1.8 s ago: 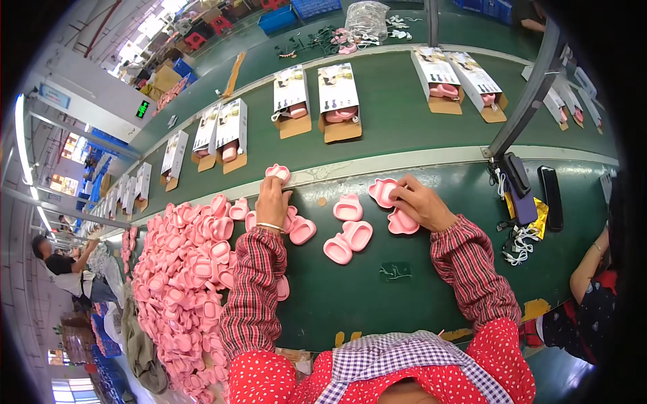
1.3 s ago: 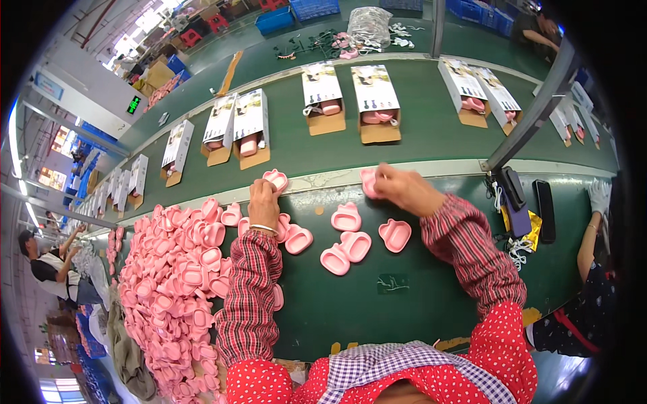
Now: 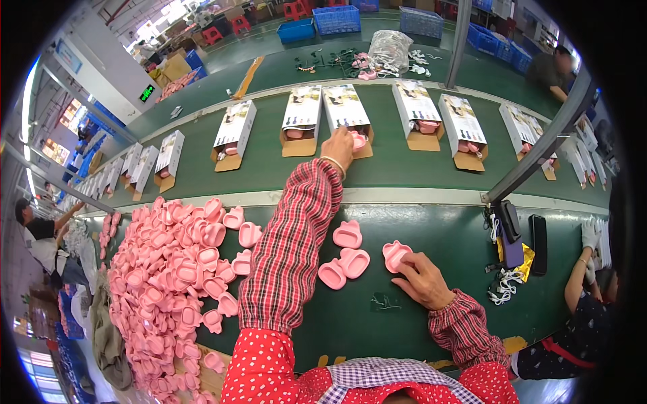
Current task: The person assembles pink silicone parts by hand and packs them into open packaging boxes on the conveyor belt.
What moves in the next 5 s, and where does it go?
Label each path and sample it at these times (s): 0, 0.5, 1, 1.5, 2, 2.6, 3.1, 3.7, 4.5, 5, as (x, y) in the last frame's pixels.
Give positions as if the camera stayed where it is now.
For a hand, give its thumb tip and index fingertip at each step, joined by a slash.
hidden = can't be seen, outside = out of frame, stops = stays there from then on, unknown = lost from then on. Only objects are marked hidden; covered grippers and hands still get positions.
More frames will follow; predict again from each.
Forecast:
pink silicone part: (396, 256) (314, 253) (284, 147) (207, 145) (207, 145) (207, 145) (207, 145) (207, 145) hidden hidden
pink silicone part: (348, 235) (348, 235) (348, 235) (348, 235) (203, 236) (167, 231) (173, 213) (179, 167) (192, 160) hidden
pink silicone part: (354, 263) (354, 263) (354, 263) (354, 263) (354, 263) (354, 263) (354, 263) (354, 263) (168, 280) (159, 265)
pink silicone part: (319, 249) (319, 249) (319, 249) (319, 249) (267, 251) (198, 252) (203, 249) (198, 250) (161, 178) (137, 172)
pink silicone part: hidden hidden (212, 239) (187, 205) (204, 156) (148, 164) (148, 164) hidden hidden hidden
left hand: (347, 147)/(347, 140) (313, 162)/(307, 156) (233, 257)/(225, 250) (214, 217)/(211, 214) (233, 152)/(230, 146) (174, 260)/(172, 255) (176, 258)/(172, 252) (171, 259)/(167, 255) (163, 194)/(157, 184) (96, 362)/(97, 371)
right hand: (396, 284)/(398, 270) (364, 270)/(364, 265) (308, 149)/(314, 148) (260, 253)/(256, 245) (234, 261)/(223, 248) (185, 244)/(181, 240) (189, 224)/(185, 219) (194, 177)/(191, 171) (176, 292)/(165, 277) (166, 274)/(155, 259)

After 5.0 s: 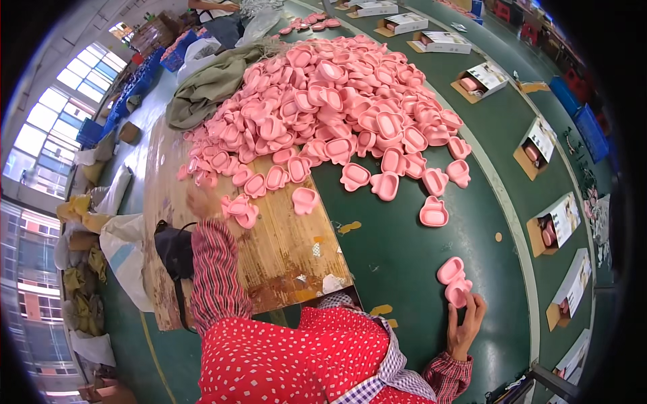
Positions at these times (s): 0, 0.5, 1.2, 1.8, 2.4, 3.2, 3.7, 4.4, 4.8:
pink silicone part: (459, 293) (472, 297) (461, 281) (501, 259) (571, 258) hidden hidden hidden hidden
pink silicone part: hidden hidden hidden hidden (483, 157) (483, 157) (483, 157) (478, 130) (482, 126)
pink silicone part: hidden hidden hidden hidden hidden hidden hidden (517, 203) (541, 188)
pink silicone part: hidden hidden hidden hidden hidden hidden hidden (454, 196) (472, 215)
left hand: (206, 178)/(194, 182) (202, 152)/(201, 155) (318, 139)/(310, 128) (405, 160)/(409, 136) (442, 167)/(452, 138) (552, 242)/(563, 225) (548, 227)/(559, 210) (460, 155)/(469, 142) (468, 129)/(470, 123)
right hand: (453, 307)/(466, 293) (464, 311)/(478, 297) (457, 302)/(470, 289) (495, 275)/(500, 275) (573, 257)/(574, 259) (548, 249)/(549, 245) (512, 237)/(520, 230) (488, 219)/(491, 211) (532, 190)/(534, 193)

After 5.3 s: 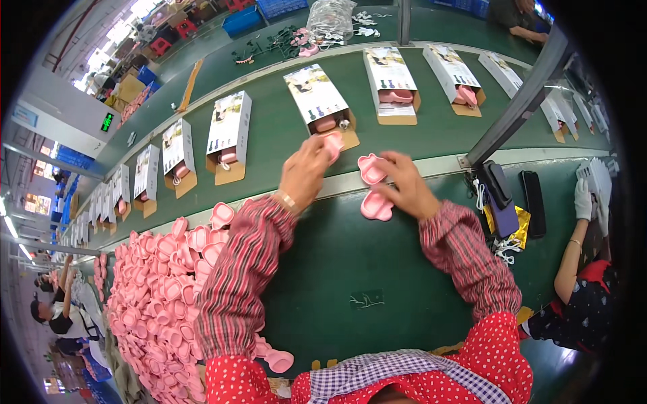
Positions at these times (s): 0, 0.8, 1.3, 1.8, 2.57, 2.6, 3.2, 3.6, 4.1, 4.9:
pink silicone part: (332, 146) (321, 130) (321, 130) hidden hidden hidden hidden hidden hidden hidden
pink silicone part: (287, 203) (211, 226) (174, 207) (168, 179) (161, 185) (161, 185) (161, 185) (161, 185) (161, 185) hidden
pink silicone part: (372, 169) (228, 185) (229, 159) (220, 164) (199, 168) (199, 168) (199, 168) (199, 168) hidden hidden
pink silicone part: (377, 206) (269, 199) (266, 173) (263, 174) (256, 181) (255, 182) (161, 218) (148, 197) (148, 197) hidden
pink silicone part: hidden (198, 226) (198, 226) (198, 226) (153, 235) (153, 236) (155, 218) (150, 218) (136, 193) (117, 207)
pink silicone part: hidden hidden hidden hidden (136, 254) (136, 255) (135, 244) (133, 245) (117, 241) (105, 232)
left hand: (319, 163)/(326, 154) (234, 237)/(226, 222) (197, 211)/(192, 208) (191, 176)/(186, 171) (147, 257)/(142, 248) (146, 255)/(141, 246) (142, 232)/(138, 231) (142, 232)/(140, 231) (131, 205)/(131, 203) (110, 286)/(98, 275)
right hand: (380, 181)/(379, 161) (245, 190)/(246, 185) (246, 169)/(241, 162) (246, 169)/(241, 157) (236, 195)/(237, 184) (238, 196)/(238, 185) (160, 224)/(161, 220) (144, 223)/(140, 219) (133, 247)/(129, 239) (116, 232)/(117, 229)

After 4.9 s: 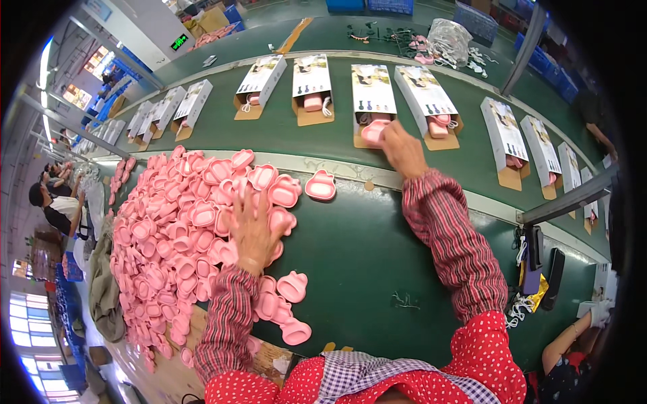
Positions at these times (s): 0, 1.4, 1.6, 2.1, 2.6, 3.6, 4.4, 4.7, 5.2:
pink silicone part: (376, 132) (287, 102) (287, 102) (287, 102) hidden hidden hidden hidden hidden
pink silicone part: (320, 185) (283, 133) (274, 130) (255, 98) (177, 119) stops
pink silicone part: (285, 190) (285, 190) (285, 190) (285, 190) (282, 128) (180, 132) hidden hidden hidden
pink silicone part: hidden (264, 156) (264, 156) (264, 156) (264, 156) (221, 147) (172, 121) (160, 122) (160, 122)
pink silicone part: hidden hidden hidden hidden hidden hidden hidden (120, 153) (137, 144)
left hand: (286, 222)/(262, 191) (207, 190)/(194, 168) (202, 187)/(190, 166) (190, 184)/(179, 165) (172, 180)/(163, 161) (186, 157)/(182, 153) (167, 121)/(164, 119) (149, 153)/(147, 150) (142, 155)/(140, 152)
right hand: (378, 142)/(385, 140) (294, 142)/(301, 133) (287, 143)/(291, 138) (272, 97)/(272, 93) (302, 140)/(305, 132) (194, 137)/(198, 134) (164, 164)/(163, 159) (155, 159)/(151, 154) (156, 138)/(156, 136)

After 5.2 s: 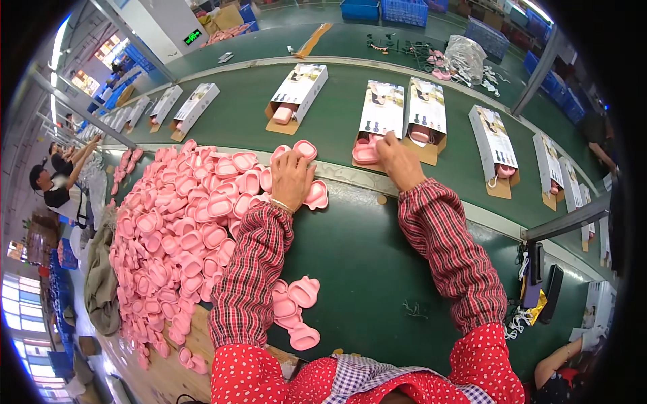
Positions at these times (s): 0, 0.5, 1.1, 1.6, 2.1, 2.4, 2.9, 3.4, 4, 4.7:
pink silicone part: (372, 142) (388, 143) hidden hidden hidden hidden hidden hidden hidden hidden
pink silicone part: (365, 155) (366, 153) (278, 114) (450, 144) stops
pink silicone part: (304, 150) (272, 145) (247, 141) (215, 148) (231, 174) stops
pink silicone part: (282, 155) (248, 151) (223, 147) (188, 156) (197, 171) stops
pink silicone part: hidden hidden hidden hidden hidden hidden (208, 292) (213, 273) (331, 198) (281, 114)
left hand: (313, 169)/(308, 162) (285, 161)/(278, 157) (256, 157)/(255, 150) (232, 162)/(225, 153) (238, 367)/(214, 328) (235, 278)/(207, 250) (169, 335)/(136, 326) (173, 272)/(149, 270) (208, 319)/(187, 285) (190, 246)/(178, 227)
right hand: (382, 153)/(382, 149) (372, 163)/(374, 159) (303, 117)/(307, 116) (249, 173)/(244, 161) (288, 184)/(287, 177) (301, 209)/(298, 200) (257, 274)/(243, 263) (256, 290)/(242, 276) (340, 213)/(342, 202) (375, 131)/(394, 117)

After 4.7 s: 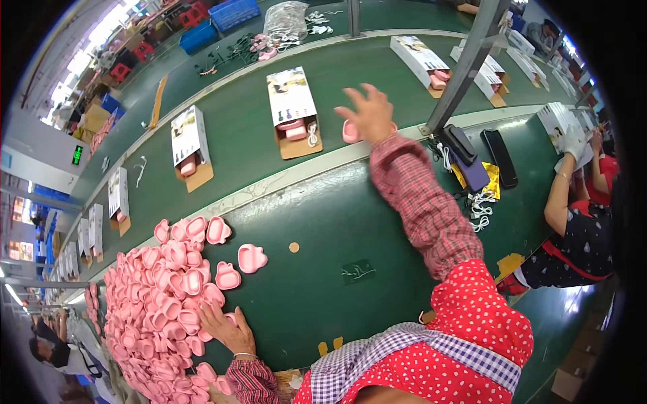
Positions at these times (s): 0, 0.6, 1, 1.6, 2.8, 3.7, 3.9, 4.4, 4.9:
pink silicone part: (266, 200) (266, 200) (266, 200) (266, 200) (210, 293) (187, 169) (201, 165) (212, 154) (196, 167)
pink silicone part: (351, 131) (351, 131) (283, 151) (212, 150) (268, 142) hidden hidden hidden hidden
left hand: (235, 314)/(212, 304) (207, 309)/(187, 300) (186, 295)/(168, 287) (179, 290)/(164, 283) (190, 282)/(174, 272) (181, 269)/(165, 262) (181, 268)/(166, 262) (172, 276)/(159, 270) (166, 278)/(152, 272)
right hand: (336, 116)/(344, 98) (318, 183)/(318, 176) (297, 159)/(293, 149) (222, 145)/(220, 143) (245, 289)/(234, 281) (210, 158)/(211, 153) (221, 154)/(220, 149) (233, 147)/(227, 141) (191, 259)/(179, 256)

